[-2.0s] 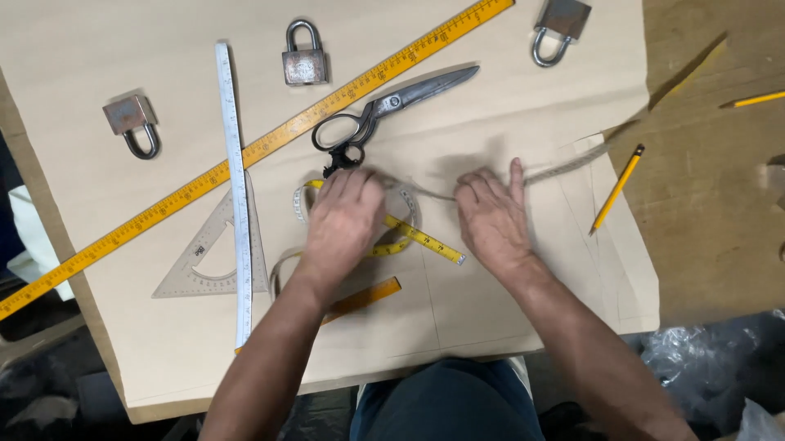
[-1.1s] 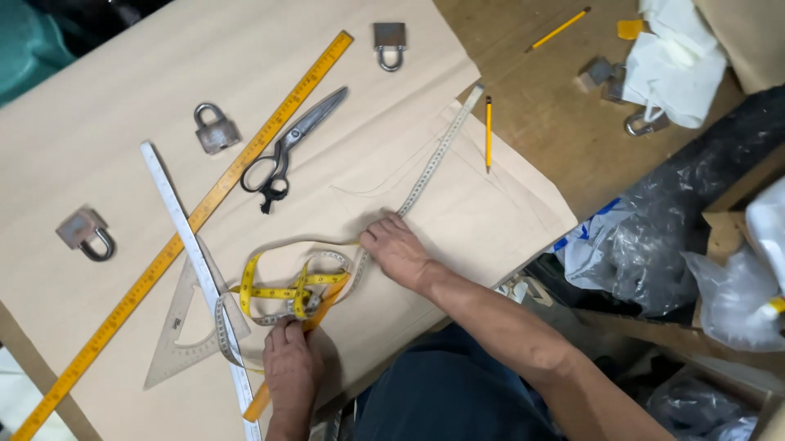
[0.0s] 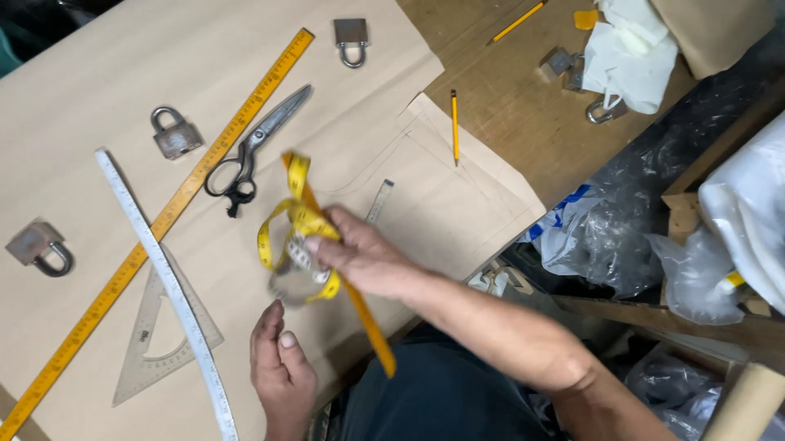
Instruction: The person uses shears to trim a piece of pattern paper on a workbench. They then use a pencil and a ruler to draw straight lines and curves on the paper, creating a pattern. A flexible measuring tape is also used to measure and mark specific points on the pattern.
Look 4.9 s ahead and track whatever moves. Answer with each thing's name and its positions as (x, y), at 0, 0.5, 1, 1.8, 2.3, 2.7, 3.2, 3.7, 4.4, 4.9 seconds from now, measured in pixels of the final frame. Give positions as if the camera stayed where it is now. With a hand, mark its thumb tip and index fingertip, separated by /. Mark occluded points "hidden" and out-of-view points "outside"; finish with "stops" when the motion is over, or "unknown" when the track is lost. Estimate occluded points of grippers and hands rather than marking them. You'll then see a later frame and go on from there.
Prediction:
yellow and white measuring tape: (300, 239) (453, 106) (557, 15) (505, 91) stops
short orange ruler: (341, 267) (503, 111) (611, 8) (395, 168) stops
curved silver metal ruler: (182, 304) (182, 304) (182, 304) (182, 304) (185, 298) (184, 280) (178, 270) (177, 298) (176, 288) (199, 298)
left hand: (283, 338)/(275, 309) (367, 277)/(351, 257) (380, 267)/(359, 249) (327, 308)/(320, 284) (215, 350)/(187, 326) (204, 332)/(181, 305) (185, 333)/(172, 303) (175, 359)/(160, 329) (163, 342)/(164, 328) (184, 364)/(183, 345)

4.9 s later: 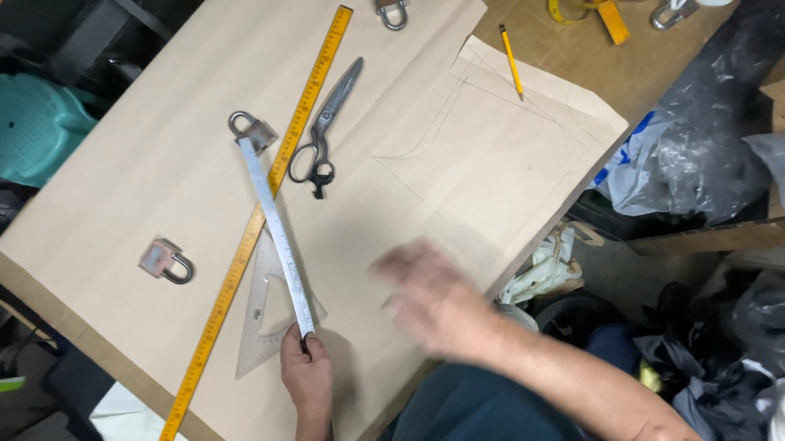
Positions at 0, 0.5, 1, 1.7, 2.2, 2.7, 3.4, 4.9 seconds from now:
yellow and white measuring tape: (570, 10) (570, 10) (570, 10) (570, 10) (570, 10) (570, 10) (570, 10) outside
curved silver metal ruler: (296, 288) (348, 299) (352, 291) (344, 293) (351, 293) (344, 297) (332, 278) (339, 263)
yellow pencil: (512, 62) (512, 62) (512, 62) (512, 62) (550, 34) (654, 33) (553, 209) (620, 74)
left hand: (308, 338)/(302, 323) (345, 344)/(338, 323) (360, 338)/(340, 320) (358, 316)/(339, 315) (364, 319)/(355, 323) (358, 324)/(344, 326) (355, 301)/(337, 282) (548, 76)/(542, 55)
right hand: (392, 301)/(375, 269) outside/(234, 434) (469, 288)/(460, 272) (539, 105)/(541, 99) (566, 62)/(572, 65) (615, 76)/(616, 69) (525, 193)/(517, 186) (585, 78)/(572, 60)

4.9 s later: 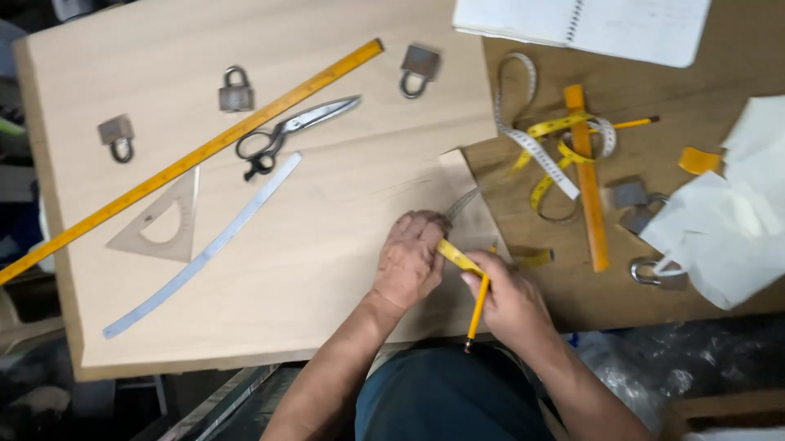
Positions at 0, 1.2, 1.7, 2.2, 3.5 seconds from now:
yellow and white measuring tape: (540, 159) (449, 169) (412, 110) (324, 191) (293, 244)
yellow pencil: (480, 303) (459, 196) (455, 96) (420, 234) (402, 359)
left hand: (443, 250)/(451, 229) (404, 311)/(412, 308) unknown
right hand: (463, 278)/(466, 255) (470, 182)/(454, 160) (455, 95)/(448, 65) (409, 217)/(407, 205) (406, 334)/(396, 333)

